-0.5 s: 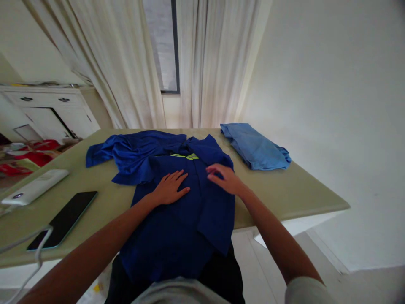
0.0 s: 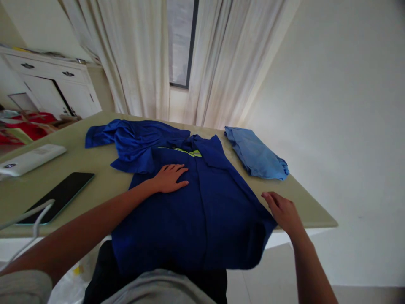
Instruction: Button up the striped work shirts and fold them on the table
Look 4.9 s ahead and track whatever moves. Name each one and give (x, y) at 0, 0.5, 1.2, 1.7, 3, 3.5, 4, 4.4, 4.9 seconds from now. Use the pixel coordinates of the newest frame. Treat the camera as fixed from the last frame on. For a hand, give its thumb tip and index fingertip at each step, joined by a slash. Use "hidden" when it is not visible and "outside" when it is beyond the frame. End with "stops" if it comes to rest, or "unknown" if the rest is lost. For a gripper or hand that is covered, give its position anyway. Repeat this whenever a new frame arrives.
dark blue work shirt with neon stripe: (190, 203) (185, 198) (187, 190) (185, 190) (187, 190) (184, 191) (183, 187) (182, 194) (186, 195)
left hand: (189, 180)/(188, 169) (186, 151)/(180, 142) (184, 141)/(181, 136) (184, 141)/(181, 137) (183, 140)/(181, 137) (183, 175)/(187, 166) (137, 238)/(150, 211) (133, 255)/(147, 226) (193, 166)/(193, 157)
right hand: (263, 190)/(260, 196) (197, 156)/(200, 150) (199, 146)/(202, 147) (199, 147)/(203, 152) (200, 147)/(203, 151) (201, 144)/(202, 146) (201, 241)/(200, 202) (203, 252)/(203, 214) (195, 155)/(197, 152)

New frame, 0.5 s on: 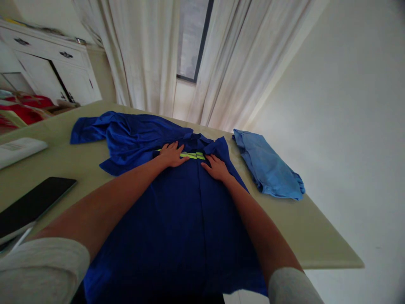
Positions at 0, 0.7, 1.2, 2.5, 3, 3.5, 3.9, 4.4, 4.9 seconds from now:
dark blue work shirt with neon stripe: (184, 211) (187, 201) (185, 201) (186, 202) (184, 205) (183, 206) (181, 216) (185, 209) (188, 201)
left hand: (190, 157)/(183, 145) (188, 143)/(185, 137) (187, 144)/(185, 138) (186, 143)/(185, 138) (184, 187)/(189, 174) (121, 269)/(139, 237) (111, 297)/(133, 259) (197, 176)/(196, 165) (199, 164)/(199, 162)
right hand: (201, 164)/(205, 156) (204, 150)/(207, 151) (204, 152)/(208, 157) (205, 152)/(208, 157) (208, 151)/(208, 152) (200, 282)/(203, 228) (202, 298)/(205, 245) (199, 162)/(202, 158) (204, 166)/(205, 165)

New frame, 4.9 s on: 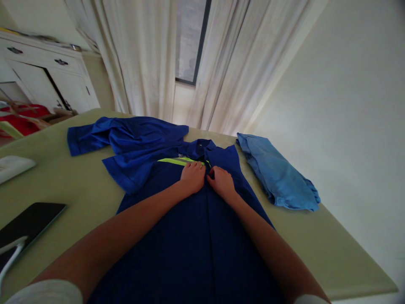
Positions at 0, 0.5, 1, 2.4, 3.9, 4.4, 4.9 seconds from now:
dark blue work shirt with neon stripe: (193, 218) (195, 210) stops
left hand: (203, 175)/(203, 172) (204, 170)/(208, 173) (208, 170)/(208, 172) (216, 179)/(212, 181) (213, 184)/(205, 189) (213, 182)/(207, 190) (214, 181)/(209, 190)
right hand: (208, 177)/(210, 175) (211, 175)/(211, 175) (212, 172)/(213, 174) (210, 194)/(214, 190) (216, 188)/(217, 192) stops

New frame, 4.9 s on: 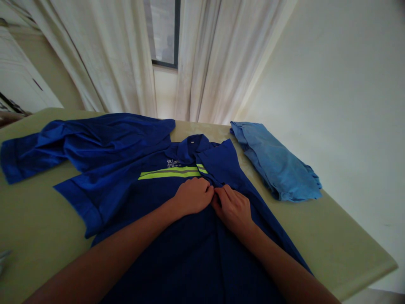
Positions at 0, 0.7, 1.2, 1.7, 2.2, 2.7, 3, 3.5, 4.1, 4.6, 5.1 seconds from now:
dark blue work shirt with neon stripe: (196, 225) (197, 226) (197, 226) (196, 227) (198, 229) (200, 244) (200, 244) (200, 253) (200, 254) (201, 251) (201, 249)
left hand: (212, 186)/(206, 196) (211, 187)/(206, 195) (212, 184)/(207, 193) (214, 186)/(212, 193) (211, 192)/(212, 190) (225, 205)/(220, 211) (222, 208)/(216, 218) (229, 213)/(219, 224) (226, 209)/(215, 217) (228, 212)/(217, 220) (229, 218)/(218, 223)
right hand: (216, 193)/(215, 195) (216, 194)/(216, 197) (220, 198)/(218, 198) (216, 194)/(218, 198) (215, 225)/(218, 218) (217, 224)/(221, 226) (218, 234)/(221, 228) (225, 228)/(225, 231) (225, 236)/(227, 237) (228, 229)/(226, 227) (225, 226)/(226, 225)

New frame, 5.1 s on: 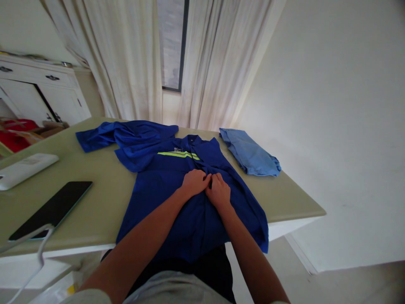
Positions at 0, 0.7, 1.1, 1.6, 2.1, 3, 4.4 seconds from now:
right hand: (208, 181)/(209, 182) (207, 181)/(208, 182) (207, 181)/(207, 183) (207, 182)/(205, 183) (206, 181)/(206, 183) (207, 199)/(208, 198) (207, 188)/(207, 188)

